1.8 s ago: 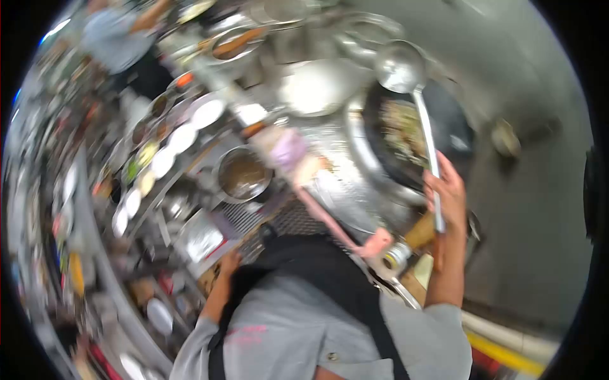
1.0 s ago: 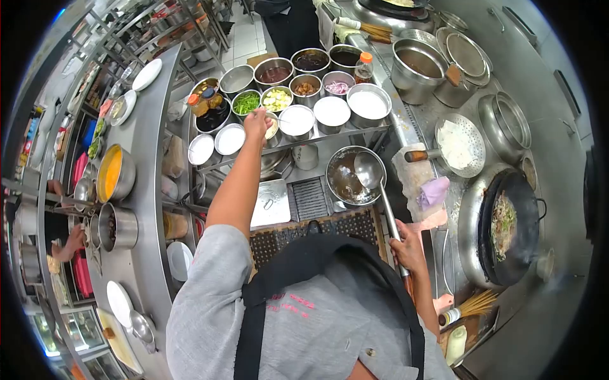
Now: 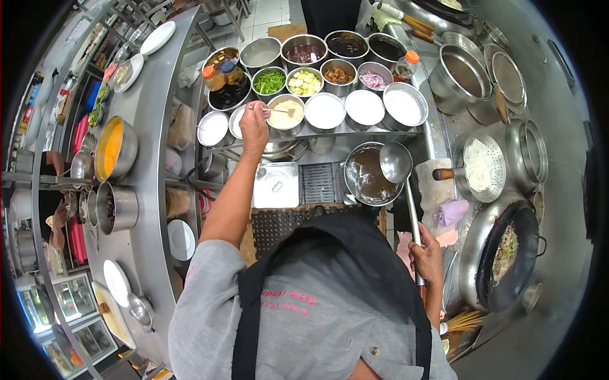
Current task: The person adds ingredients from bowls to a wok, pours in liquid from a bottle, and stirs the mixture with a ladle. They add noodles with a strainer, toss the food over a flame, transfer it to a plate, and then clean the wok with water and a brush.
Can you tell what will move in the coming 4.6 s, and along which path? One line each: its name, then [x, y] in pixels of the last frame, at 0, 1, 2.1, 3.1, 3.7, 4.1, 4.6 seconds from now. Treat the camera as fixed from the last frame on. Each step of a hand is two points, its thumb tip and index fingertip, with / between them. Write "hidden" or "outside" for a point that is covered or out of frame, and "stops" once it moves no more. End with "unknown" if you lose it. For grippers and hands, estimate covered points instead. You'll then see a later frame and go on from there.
long steel ladle with wooden handle: [411, 204] [421, 198] [415, 177] [413, 168] [417, 159] [442, 170] [442, 168]
small metal spoon: [277, 110] [270, 114] [273, 107] [304, 107] [327, 81] [354, 96] [346, 98]
left hand: [257, 103]/[263, 106] [241, 111]/[249, 111] [236, 104]/[244, 105] [269, 96]/[276, 98] [298, 71]/[306, 74] [342, 80]/[344, 85] [322, 81]/[329, 86]
right hand: [412, 246]/[415, 224] [421, 250]/[428, 224] [419, 225]/[423, 199] [417, 206]/[417, 184] [423, 197]/[422, 174] [440, 206]/[441, 184] [442, 205]/[443, 184]

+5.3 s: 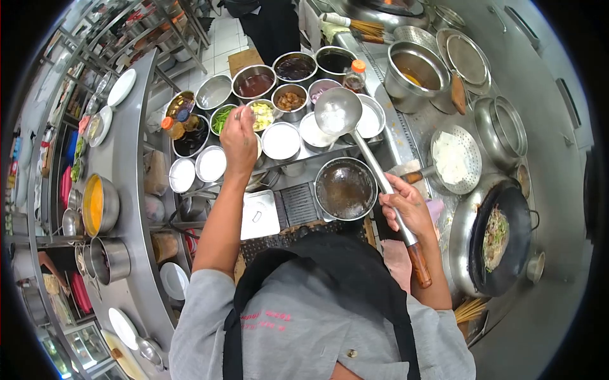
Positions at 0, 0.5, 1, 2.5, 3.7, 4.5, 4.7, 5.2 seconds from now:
long steel ladle with wooden handle: [372, 161] [327, 87] [315, 85] [328, 82] [502, 294] [503, 291] [504, 293] [508, 261]
small metal spoon: [268, 111] [256, 140] stops
left hand: [247, 111]/[250, 113] [243, 140]/[228, 134] [254, 261]/[246, 256] [250, 258]/[244, 256] [315, 250]/[310, 247] [310, 252]/[305, 249] stops
right hand: [387, 196]/[381, 175] [332, 106]/[327, 97] [317, 99]/[315, 96] [333, 91]/[332, 91] [493, 300]/[497, 296] [499, 296]/[498, 294] [498, 298]/[499, 294] [498, 277]/[508, 265]

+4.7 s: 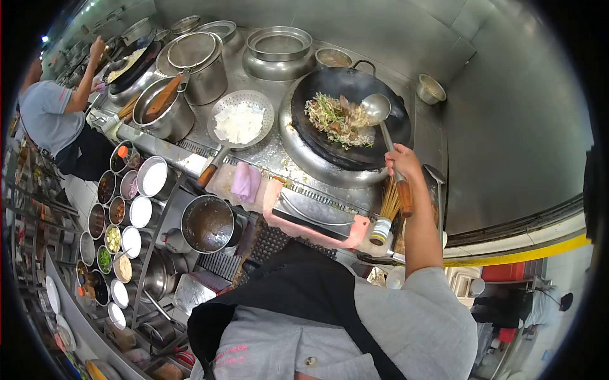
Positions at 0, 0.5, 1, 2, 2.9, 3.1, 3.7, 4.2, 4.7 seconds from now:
long steel ladle with wooden handle: [389, 142] [363, 121] [404, 138] [384, 143] [289, 105] [143, 143] [122, 170] [115, 167] [110, 155]
stir-fry of bean sprouts, greens and meat: [340, 121] [336, 120] [355, 127] [336, 124] stops
left hand: [235, 286]/[232, 287] [235, 287]/[232, 289] [236, 286]/[233, 288] [243, 288]/[243, 291] [230, 308]/[233, 311] [213, 304]/[218, 306] [214, 329]/[218, 331] [210, 329]/[212, 330] [209, 329]/[211, 330]
right hand: [388, 154]/[386, 150] [372, 140]/[369, 122] [412, 164]/[411, 142] [391, 169]/[390, 147] [308, 157]/[307, 120] [163, 172]/[163, 144] [126, 181]/[127, 173] [118, 177]/[118, 170] [113, 157]/[114, 153]

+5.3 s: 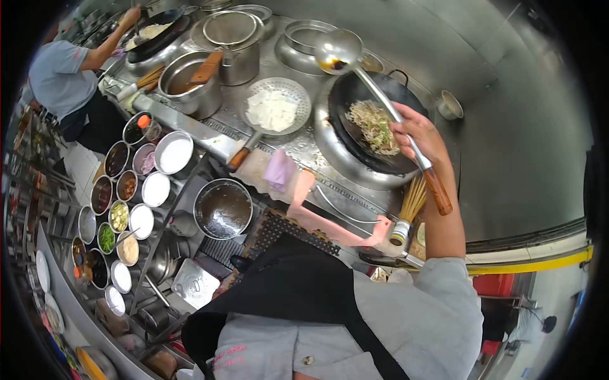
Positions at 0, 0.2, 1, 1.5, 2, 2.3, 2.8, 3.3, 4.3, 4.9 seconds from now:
long steel ladle with wooden handle: [385, 103] [415, 133] [406, 163] [403, 164] [399, 150] [417, 161] [420, 171] [422, 171] [422, 172] [423, 180]
dark sauce bottle with blue cap: [89, 265] [89, 265] [89, 265] [92, 260] [66, 218] [238, 119] [356, 122] [366, 107] [365, 113] [367, 122]
stir-fry of bean sprouts, greens and meat: [374, 127] [374, 127] [374, 127] [370, 129] [379, 130] [383, 128] [387, 129] [387, 129] [387, 129] [400, 133]
left hand: [226, 286]/[226, 287] [234, 280]/[235, 281] [100, 277]/[91, 281] [95, 248]/[81, 257] [64, 208]/[41, 210] [246, 124]/[239, 87] [369, 124]/[366, 98] [371, 114]/[375, 90] [379, 119]/[379, 94] [383, 124]/[378, 99]
right hand: [395, 125]/[388, 105] [417, 155]/[419, 134] [399, 174]/[410, 162] [402, 185]/[406, 168] [399, 167]/[401, 150] [410, 181]/[417, 167] [413, 189]/[420, 177] [413, 190]/[420, 178] [413, 193]/[419, 181] [424, 206]/[429, 184]

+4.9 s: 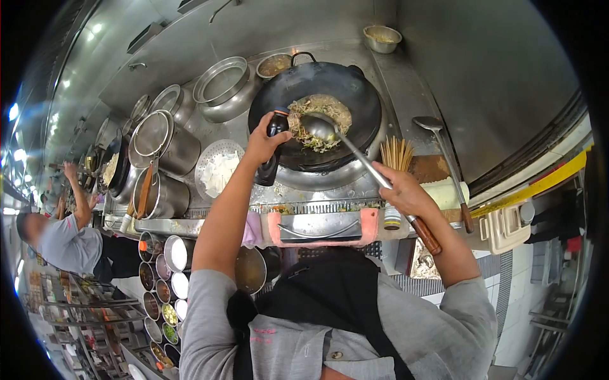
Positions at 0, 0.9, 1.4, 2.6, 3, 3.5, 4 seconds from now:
long steel ladle with wooden handle: [364, 160] [352, 138] [356, 143] [361, 144] [358, 146] [353, 147] [362, 145]
dark sauce bottle with blue cap: [272, 146] [138, 299] [153, 365] [169, 360] stops
sauce bottle with orange cap: [164, 366] [164, 366] hidden [157, 373] [130, 363] [213, 204] [236, 161]
left hand: [289, 135]/[273, 112] [143, 293]/[126, 288] [154, 359]/[145, 367] [159, 366]/[150, 372] [139, 355]/[127, 356] [216, 215]/[204, 200] [244, 170]/[237, 153]
right hand: [381, 187]/[374, 159] [361, 154]/[352, 133] [358, 152]/[356, 133] [361, 156]/[363, 139] [354, 171]/[351, 150] [358, 169]/[360, 146] [366, 169]/[368, 146]

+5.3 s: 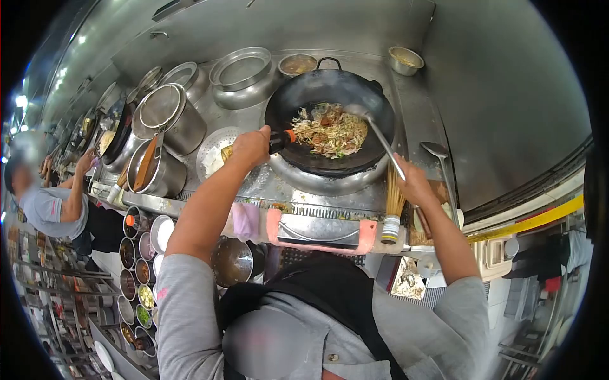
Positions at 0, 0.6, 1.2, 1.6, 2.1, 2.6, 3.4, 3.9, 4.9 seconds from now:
long steel ladle with wooden handle: [387, 150] [357, 160] [372, 164] [369, 159] [361, 162] [316, 162] [369, 148] [379, 150] [383, 152]
sauce bottle with orange cap: [259, 145] [248, 163] [116, 321] [129, 368] [131, 355] [142, 350] stops
perforated strainer with wooden handle: [224, 155] [224, 155] [224, 155] [224, 155] [224, 155] [224, 155] [226, 159] [218, 162] [317, 95]
white flat noodles: [217, 159] [217, 159] [217, 159] [217, 159] [217, 159] [217, 159] [224, 163] [215, 166] [323, 103]
stir-fry of bean sprouts, greens and meat: [329, 130] [322, 134] [320, 134] [319, 133] [314, 137] [315, 137] [328, 127] stops
left hand: [263, 151]/[262, 138] [263, 166]/[246, 151] [121, 315]/[112, 310] [125, 361]/[123, 370] [128, 349]/[123, 355] [142, 342]/[134, 346] [217, 219]/[207, 210] [226, 216]/[225, 218] [284, 152]/[281, 141]
right hand: [401, 177]/[396, 154] [376, 193]/[370, 166] [372, 176]/[374, 158] [365, 168]/[374, 151] [362, 177]/[364, 158] [326, 183]/[321, 164] [370, 171]/[374, 151] [380, 176]/[384, 154] [381, 177]/[388, 159]

